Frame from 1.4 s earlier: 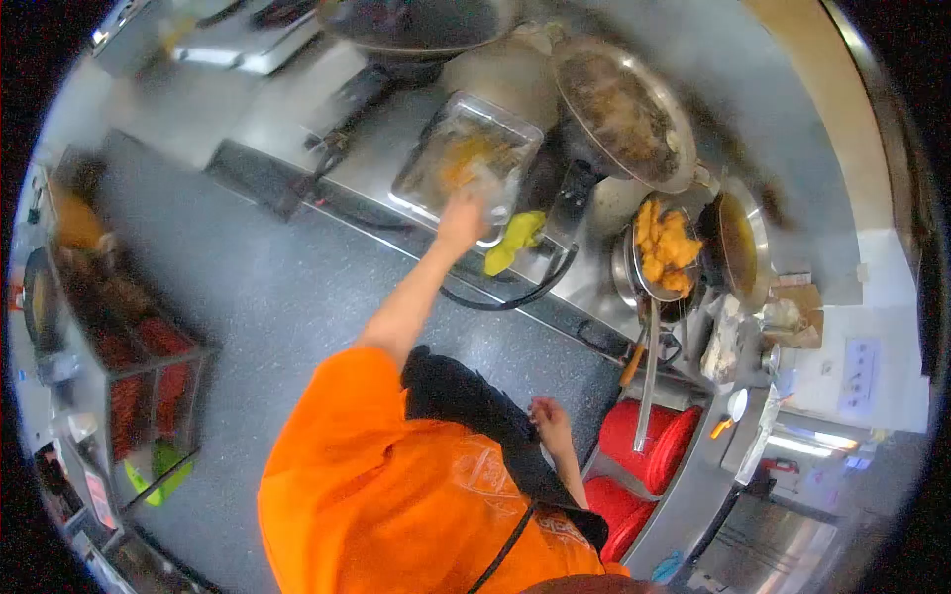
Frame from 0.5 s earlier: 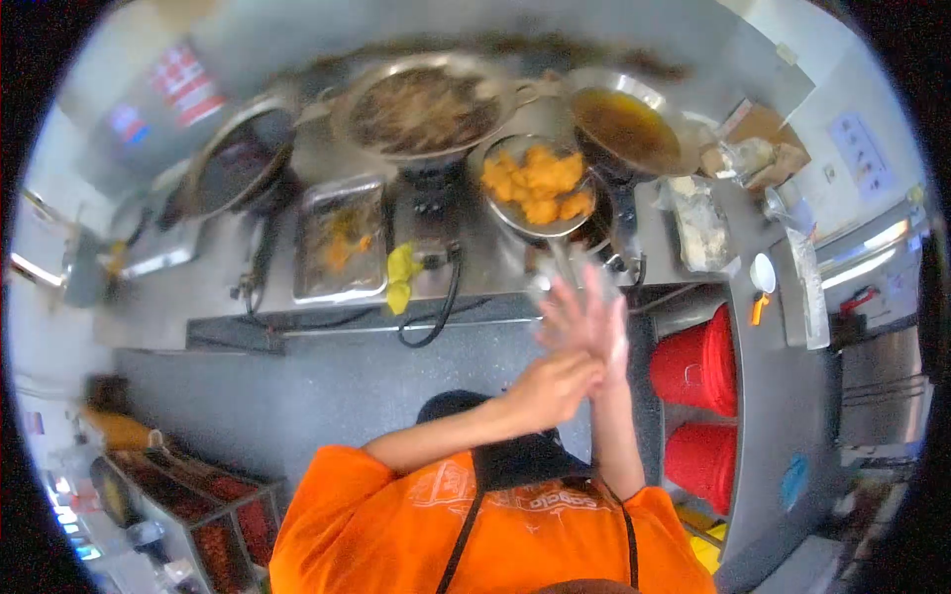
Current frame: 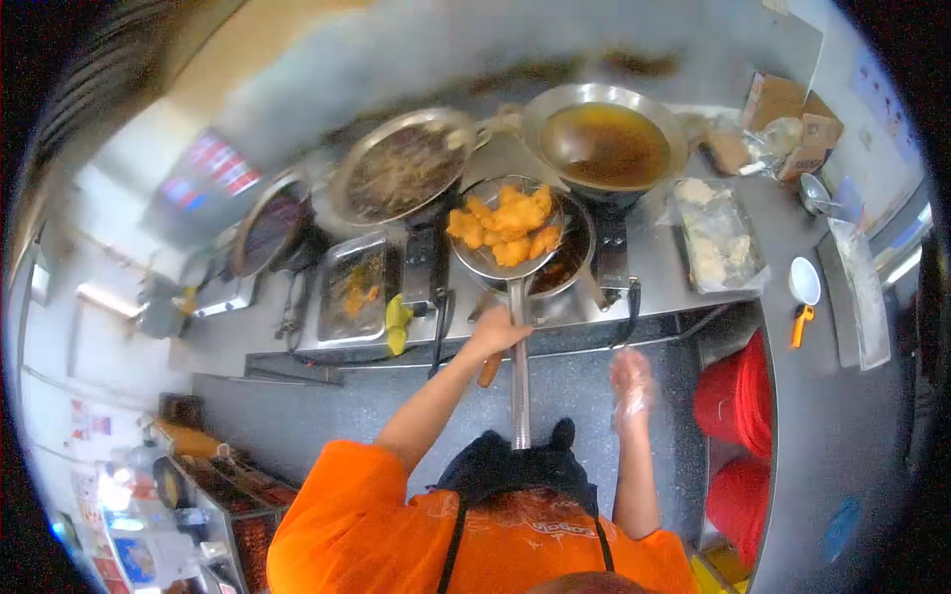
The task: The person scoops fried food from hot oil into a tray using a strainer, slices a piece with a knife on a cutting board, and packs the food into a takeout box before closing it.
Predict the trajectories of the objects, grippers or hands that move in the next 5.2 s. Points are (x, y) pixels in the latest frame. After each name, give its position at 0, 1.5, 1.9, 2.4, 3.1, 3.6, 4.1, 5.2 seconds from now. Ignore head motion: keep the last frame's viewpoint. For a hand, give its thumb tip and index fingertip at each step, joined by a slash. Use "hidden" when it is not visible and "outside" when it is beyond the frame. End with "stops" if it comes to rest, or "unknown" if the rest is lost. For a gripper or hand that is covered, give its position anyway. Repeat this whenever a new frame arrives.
large long-handled metal strainer: (508, 238) (302, 298) (310, 300) (311, 292) (316, 279) (291, 278) (282, 235) (327, 176)
wooden-handled metal ladle: (495, 353) (531, 291) (507, 287) (529, 288) (515, 294) (525, 293) stops
small wire mesh skimmer: hidden (567, 254) (567, 254) (567, 254) (567, 254) (567, 254) (555, 232) (426, 179)
larger batch of fried chicken pieces: (505, 226) (308, 290) (315, 293) (324, 287) (349, 281) stops
left hand: (529, 330)/(510, 326) (291, 376)/(290, 378) (307, 360)/(304, 356) (309, 354)/(305, 347) (308, 350)/(298, 332) (304, 362)/(300, 349) (300, 322)/(299, 324) (290, 221)/(283, 230)
right hand: (631, 356)/(627, 350) (528, 326)/(554, 314) (505, 332)/(522, 320) (522, 331)/(543, 316) (506, 331)/(515, 321) (520, 326)/(536, 309) (574, 281)/(585, 258) (468, 177)/(472, 174)

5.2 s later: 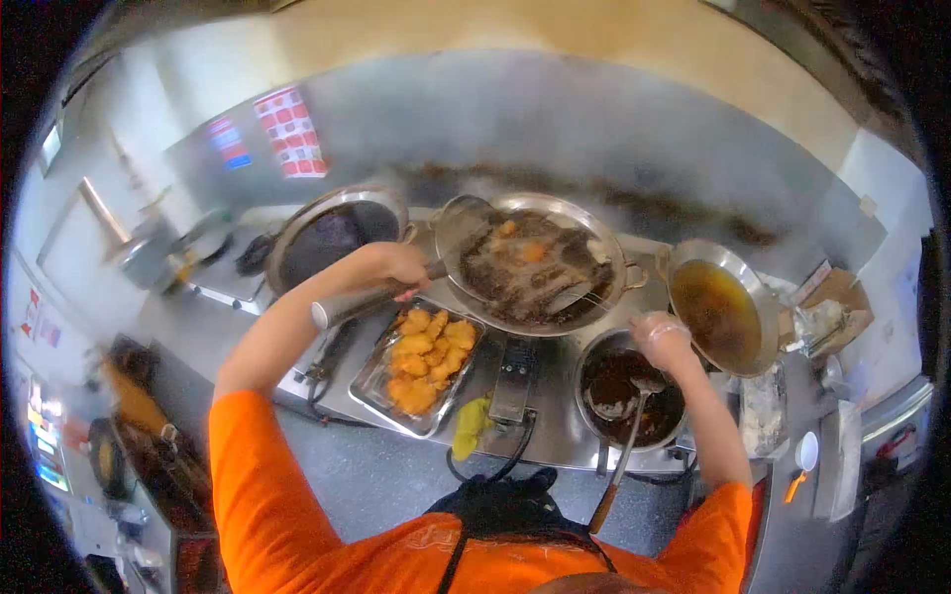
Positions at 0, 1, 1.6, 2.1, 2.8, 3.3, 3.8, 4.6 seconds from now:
large long-handled metal strainer: (464, 238) (527, 255) (527, 264) (535, 262) (527, 243) (518, 258) (522, 281) (640, 413)
small wire mesh skimmer: (576, 297) (554, 223) (588, 231) (562, 247) (585, 201) (585, 228) (593, 258) (650, 461)
smaller batch of fried chicken pieces: (528, 258) (526, 258) (530, 258) (538, 264) (530, 235) (524, 255) (526, 274) (641, 404)
left hand: (425, 293)/(411, 300) (509, 320)/(500, 325) (493, 316)/(483, 322) (520, 326)/(512, 333) (508, 339)/(505, 331) (497, 357)/(493, 353) (486, 384)/(482, 377) (597, 514)/(595, 508)
right hand: (640, 328)/(639, 323) (597, 258)/(596, 257) (618, 270)/(618, 267) (595, 284)/(592, 280) (661, 287)/(654, 263) (653, 310)/(649, 294) (645, 356)/(647, 339) (654, 478)/(652, 475)

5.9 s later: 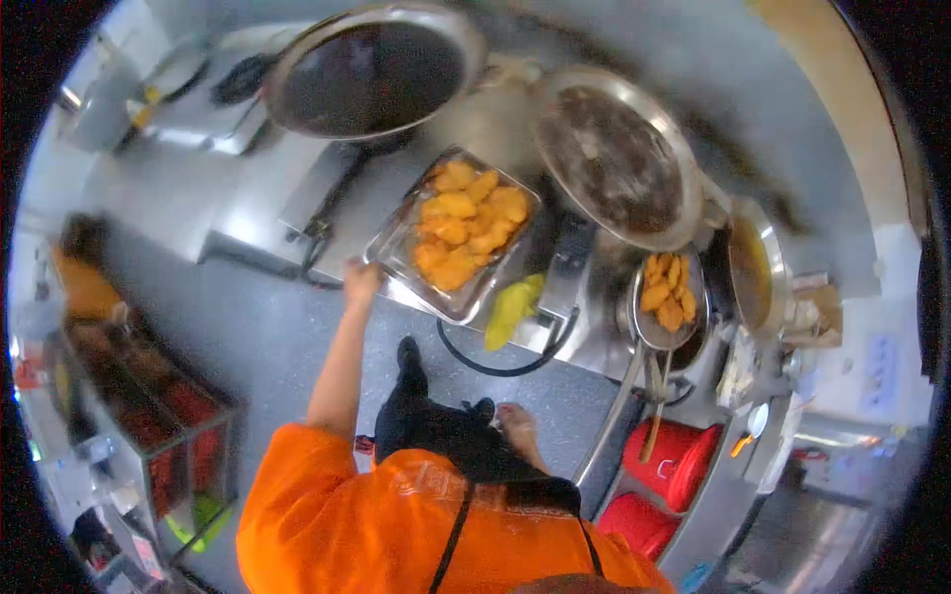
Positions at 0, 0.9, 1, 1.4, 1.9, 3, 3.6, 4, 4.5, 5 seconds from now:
rectangular steel tray: (453, 235) (439, 246) (437, 244) (433, 256) (380, 325) (455, 268) (461, 256) (460, 254) (497, 254) (438, 233)
larger batch of fried chicken pieces: (465, 223) (445, 231) (443, 229) (438, 244) (381, 308) (445, 255) (448, 243) (451, 242) (480, 243) (420, 220)
fried chicken cutlet: hidden hidden hidden hidden (419, 365) (516, 294) (528, 266) (517, 262) (545, 257) (505, 256)
left hand: (375, 261)/(370, 262) (375, 296)/(379, 295) (373, 295)/(377, 291) (377, 323)/(380, 322) (354, 422)/(361, 419) (464, 373)/(462, 371) (496, 345)/(485, 337) (489, 347)/(492, 346) (526, 361)/(516, 360) (445, 327)/(446, 332)
right hand: (505, 413)/(503, 408) (544, 333)/(548, 334) (543, 329)/(549, 330) (556, 337)/(557, 339) (486, 342)/(488, 338) (518, 274)/(505, 256) (535, 254)/(520, 246) (543, 216)/(540, 201) (593, 258)/(593, 255) (605, 304)/(605, 300)

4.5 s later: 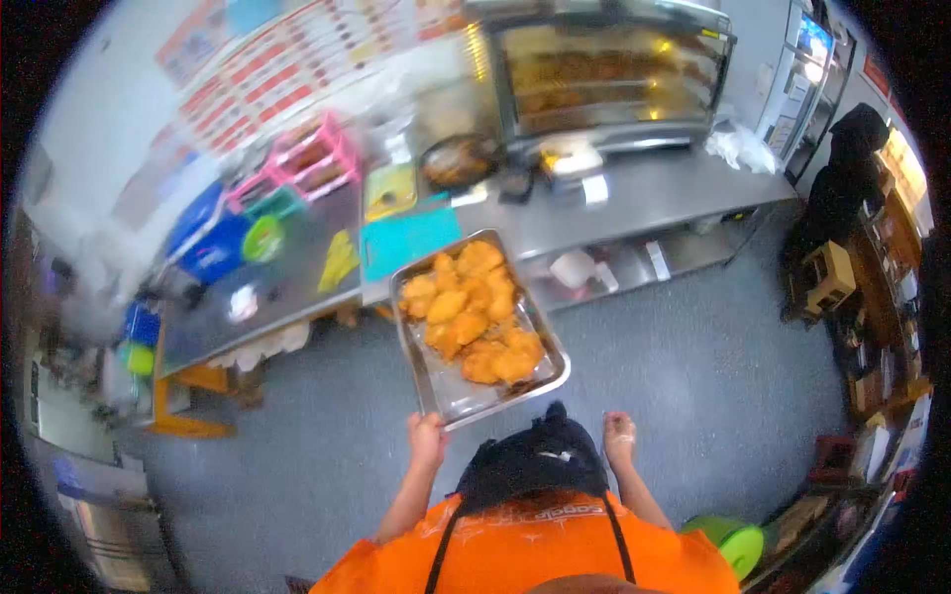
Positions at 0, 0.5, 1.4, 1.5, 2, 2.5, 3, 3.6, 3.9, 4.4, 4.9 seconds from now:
rectangular steel tray: (477, 327) (465, 295) (502, 287) stops
larger batch of fried chicken pieces: (470, 310) (460, 282) (497, 274) stops
fried chicken cutlet: (517, 356) (488, 336) (492, 291) (493, 296) (479, 295) (319, 398) (408, 441) (415, 446) stops
kitchen knife: (421, 209) (421, 209) (421, 209) (421, 209) (421, 209) (421, 209) (421, 209) (391, 422) (377, 426) (372, 414) (378, 421)
left hand: (437, 419)/(436, 416) (423, 364)/(422, 369) (413, 379)/(423, 378) (410, 402)/(419, 402) (395, 397)/(404, 398) (376, 407)/(385, 409) (371, 432)/(376, 433) (383, 412)/(385, 408) (421, 411)/(419, 413) stops
right hand: (608, 421)/(612, 418) (595, 475)/(599, 474) (482, 303)/(495, 290) (489, 311)/(502, 299) (495, 285)/(493, 280) (341, 370)/(340, 352) (413, 436)/(417, 431) (442, 453)/(446, 445) (431, 468)/(438, 463) (427, 469)/(433, 465) (431, 464)/(433, 457)

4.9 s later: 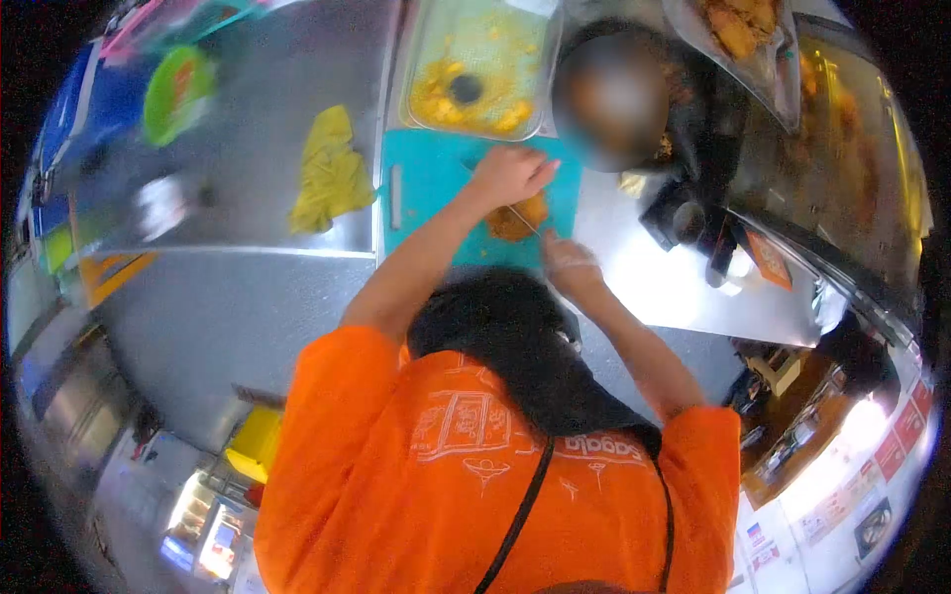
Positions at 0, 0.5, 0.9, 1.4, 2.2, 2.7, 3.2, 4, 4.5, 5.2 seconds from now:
kitchen knife: (522, 218) (517, 226) (511, 228) (515, 228) (550, 222) (548, 209) (541, 218) (521, 225) (540, 206) (552, 191)
left hand: (556, 167)/(535, 167) (546, 173)/(528, 175) (536, 165)/(521, 171) (535, 180)/(523, 179) (579, 177)/(565, 174) (579, 177)/(560, 171) (580, 194)/(567, 188) (376, 256)/(383, 254) (374, 288)/(388, 293) (413, 289)/(414, 295)
right hand: (551, 252)/(553, 237) (542, 263)/(544, 250) (541, 269)/(544, 257) (537, 264)/(541, 245) (571, 255)/(576, 237) (569, 241)/(567, 222) (561, 260)/(565, 245) (552, 279)/(557, 264) (564, 263)/(571, 251) (578, 249)/(582, 236)

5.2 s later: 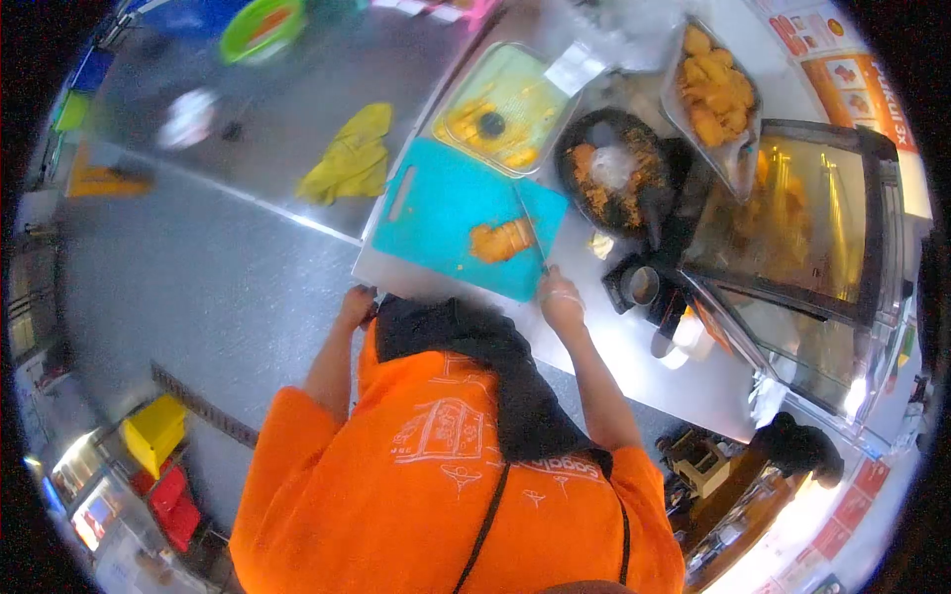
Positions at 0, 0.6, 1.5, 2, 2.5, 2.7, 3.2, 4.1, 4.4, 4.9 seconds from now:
fried chicken cutlet: (502, 241) (502, 241) (502, 241) (502, 241) (502, 241) (502, 241) (502, 241) (502, 241) (505, 231) (652, 317)
kitchen knife: (532, 230) (527, 235) (514, 251) (509, 254) (518, 247) (511, 252) (507, 259) (464, 256) stops
right hand: (544, 282)/(549, 273) (542, 289)/(550, 280) (533, 295)/(537, 283) (530, 301)/(536, 287) (533, 297)/(537, 284) (529, 301)/(534, 287) (522, 305)/(526, 292) (506, 283)/(520, 269) (493, 231)/(509, 219) (644, 326)/(650, 314)

